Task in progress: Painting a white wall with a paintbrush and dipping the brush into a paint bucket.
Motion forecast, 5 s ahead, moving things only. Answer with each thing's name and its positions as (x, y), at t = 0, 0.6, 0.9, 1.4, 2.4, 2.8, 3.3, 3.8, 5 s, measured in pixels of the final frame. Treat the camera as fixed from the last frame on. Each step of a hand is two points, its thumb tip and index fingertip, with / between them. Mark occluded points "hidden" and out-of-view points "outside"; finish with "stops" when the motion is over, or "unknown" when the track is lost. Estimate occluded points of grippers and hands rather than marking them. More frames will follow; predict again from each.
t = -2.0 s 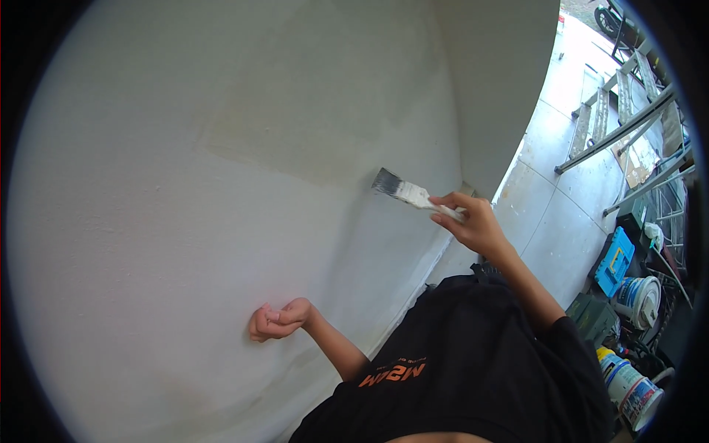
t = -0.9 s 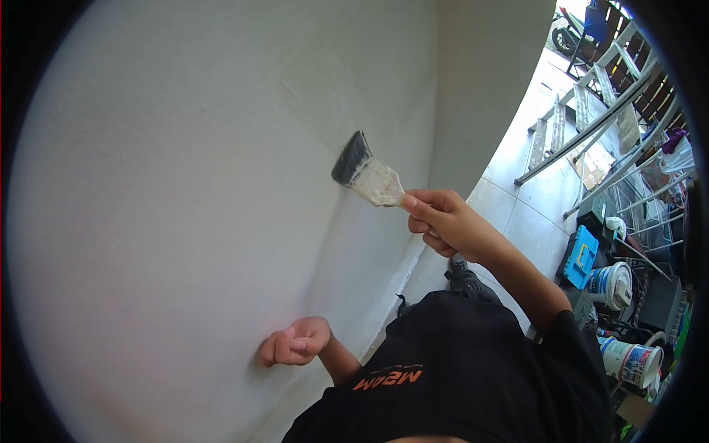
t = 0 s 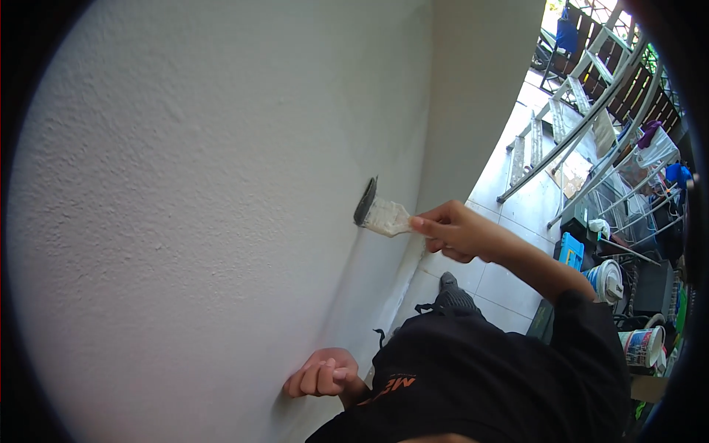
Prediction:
white-handled paintbrush with dark bristles: (388, 217) (372, 218) (355, 217) (371, 198) (343, 177) (342, 161) (381, 224) (380, 192) (364, 227)
left hand: (332, 373)/(325, 365) (313, 353)/(307, 345) (308, 321)/(301, 312) unknown
right hand: (413, 221)/(411, 234) (395, 224)/(387, 234) (377, 221)/(371, 232) (402, 222)/(385, 206) (374, 193)/(377, 186) (371, 193)/(369, 183) (406, 239)/(400, 237) (404, 214)/(407, 207) (395, 245)/(394, 245)

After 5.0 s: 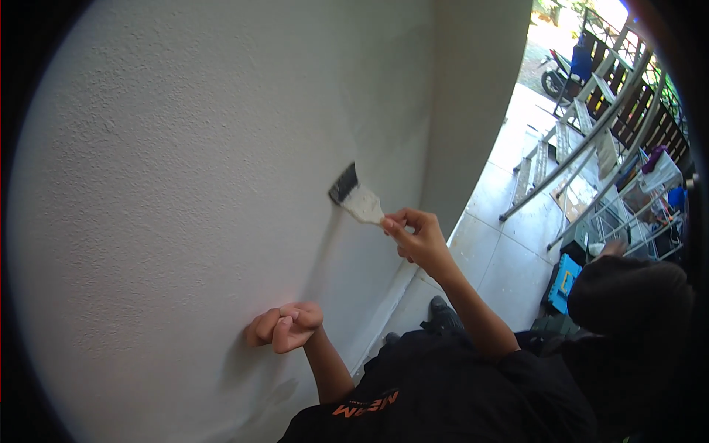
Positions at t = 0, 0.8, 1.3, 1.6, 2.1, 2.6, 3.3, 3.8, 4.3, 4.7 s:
white-handled paintbrush with dark bristles: (363, 204) (375, 192) (368, 160) (377, 199) (454, 95) (432, 96) (435, 178) (344, 236) (423, 291) (375, 366)
left hand: (286, 311)/(287, 320) (294, 314)/(293, 321) (288, 315)/(287, 321) (286, 313)/(287, 317) (278, 319)/(278, 322) (270, 327)/(270, 328) (279, 324)/(278, 324) (296, 308)/(294, 305) (387, 315)/(385, 314) (444, 427)/(441, 425)
right hand: (389, 221)/(388, 224) (399, 218)/(399, 214) (391, 199)/(377, 191) (398, 224)/(385, 225) (466, 127)/(467, 110) (454, 123)/(451, 108) (438, 207)/(429, 196) (379, 253)/(363, 261) (442, 305)/(436, 311) (393, 361)/(396, 363)

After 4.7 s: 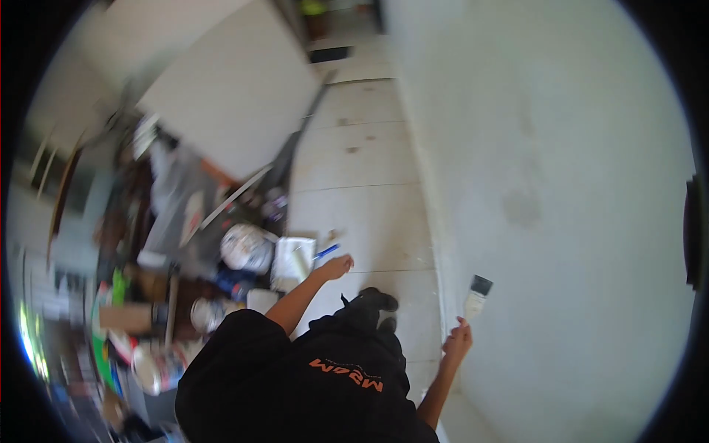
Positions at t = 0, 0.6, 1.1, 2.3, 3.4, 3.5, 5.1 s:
white-handled paintbrush with dark bristles: (474, 305) (340, 260) (179, 339) (149, 378) (135, 371) (136, 371) (143, 379)
left hand: (346, 267)/(349, 267) (261, 355)/(252, 359) (239, 402)/(235, 401) (310, 424)/(318, 423) (159, 404)/(161, 405) (159, 404)/(161, 403) (165, 411)/(168, 409)
right hand: (465, 321)/(457, 317) (354, 278)/(351, 279) (191, 336)/(190, 328) (143, 378)/(141, 376) (134, 369)/(132, 367) stops

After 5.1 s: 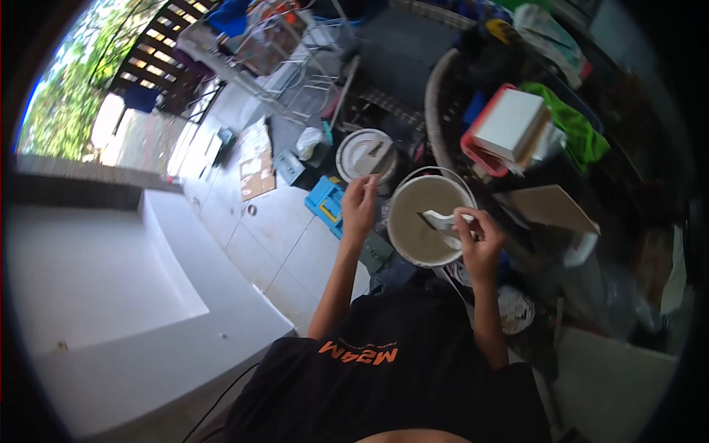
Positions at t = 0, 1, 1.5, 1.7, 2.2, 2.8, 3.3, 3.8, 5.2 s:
white-handled paintbrush with dark bristles: (440, 221) (446, 205) (433, 209) (435, 206) (445, 213) (486, 225) (486, 233) (373, 226) outside
left hand: (376, 180)/(379, 177) (321, 211)/(328, 204) (314, 213)/(322, 206) (314, 214)/(321, 208) (312, 217)/(320, 210) (341, 214)/(349, 205) (408, 176)/(458, 168) (284, 243)/(313, 206) outside
right hand: (462, 218)/(463, 213) (450, 203)/(454, 196) (433, 202)/(434, 197) (436, 200)/(438, 196) (482, 208)/(483, 202) (525, 270)/(524, 261) (525, 277)/(523, 268) (440, 227)/(432, 221) outside

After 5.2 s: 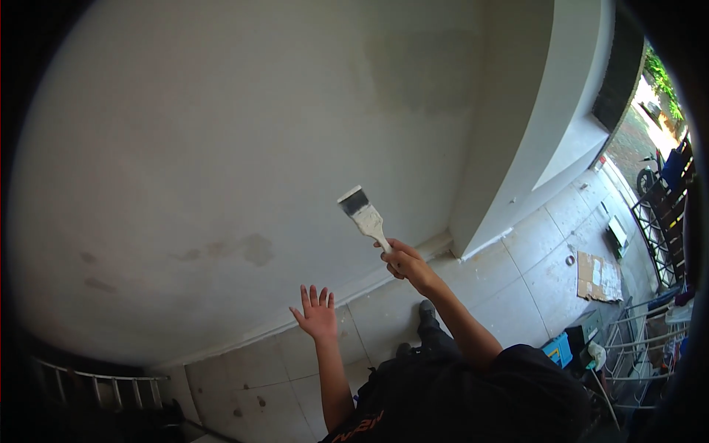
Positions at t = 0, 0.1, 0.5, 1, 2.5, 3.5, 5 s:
white-handled paintbrush with dark bristles: (369, 220) (373, 188) (370, 130) (368, 114) (388, 140) (386, 94) (386, 106)
left hand: (289, 305)/(303, 284) (286, 304)/(298, 283) (303, 296)/(316, 279) (291, 284)/(303, 268) (293, 286)/(305, 273) (294, 284)/(306, 271) (306, 286)/(318, 272)
right hand: (389, 255)/(376, 244) (387, 218)/(377, 216) (387, 144)/(375, 161) (380, 131)/(372, 146) (396, 155)/(399, 148) (398, 126)/(396, 110) (398, 120)/(387, 137)

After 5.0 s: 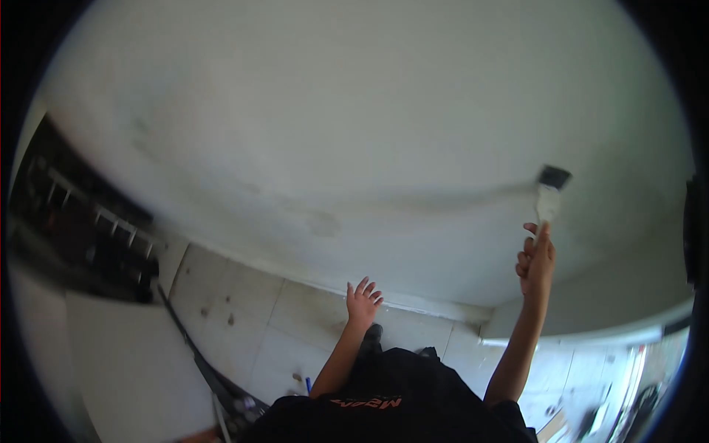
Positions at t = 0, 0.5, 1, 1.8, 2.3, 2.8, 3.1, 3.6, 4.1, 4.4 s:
white-handled paintbrush with dark bristles: (547, 203) (537, 206) (518, 201) (545, 190) (540, 215) (545, 204) (548, 192) (455, 391) (445, 420) outside
left hand: (345, 284)/(364, 278) (334, 296)/(352, 288) (323, 282)/(341, 276) (341, 273)/(358, 269) (339, 277)/(355, 273) (343, 268)/(359, 267) (345, 260)/(362, 262) (392, 259)/(406, 268) (434, 293)/(445, 307) (457, 367)/(460, 385)
right hand: (549, 229)/(525, 230) (539, 223)/(528, 243) (524, 218)/(514, 241) (535, 225)/(548, 207) (536, 240)/(533, 229) (542, 226)/(528, 220) (548, 221)/(532, 214) (445, 401)/(437, 394) (438, 433)/(441, 433) outside

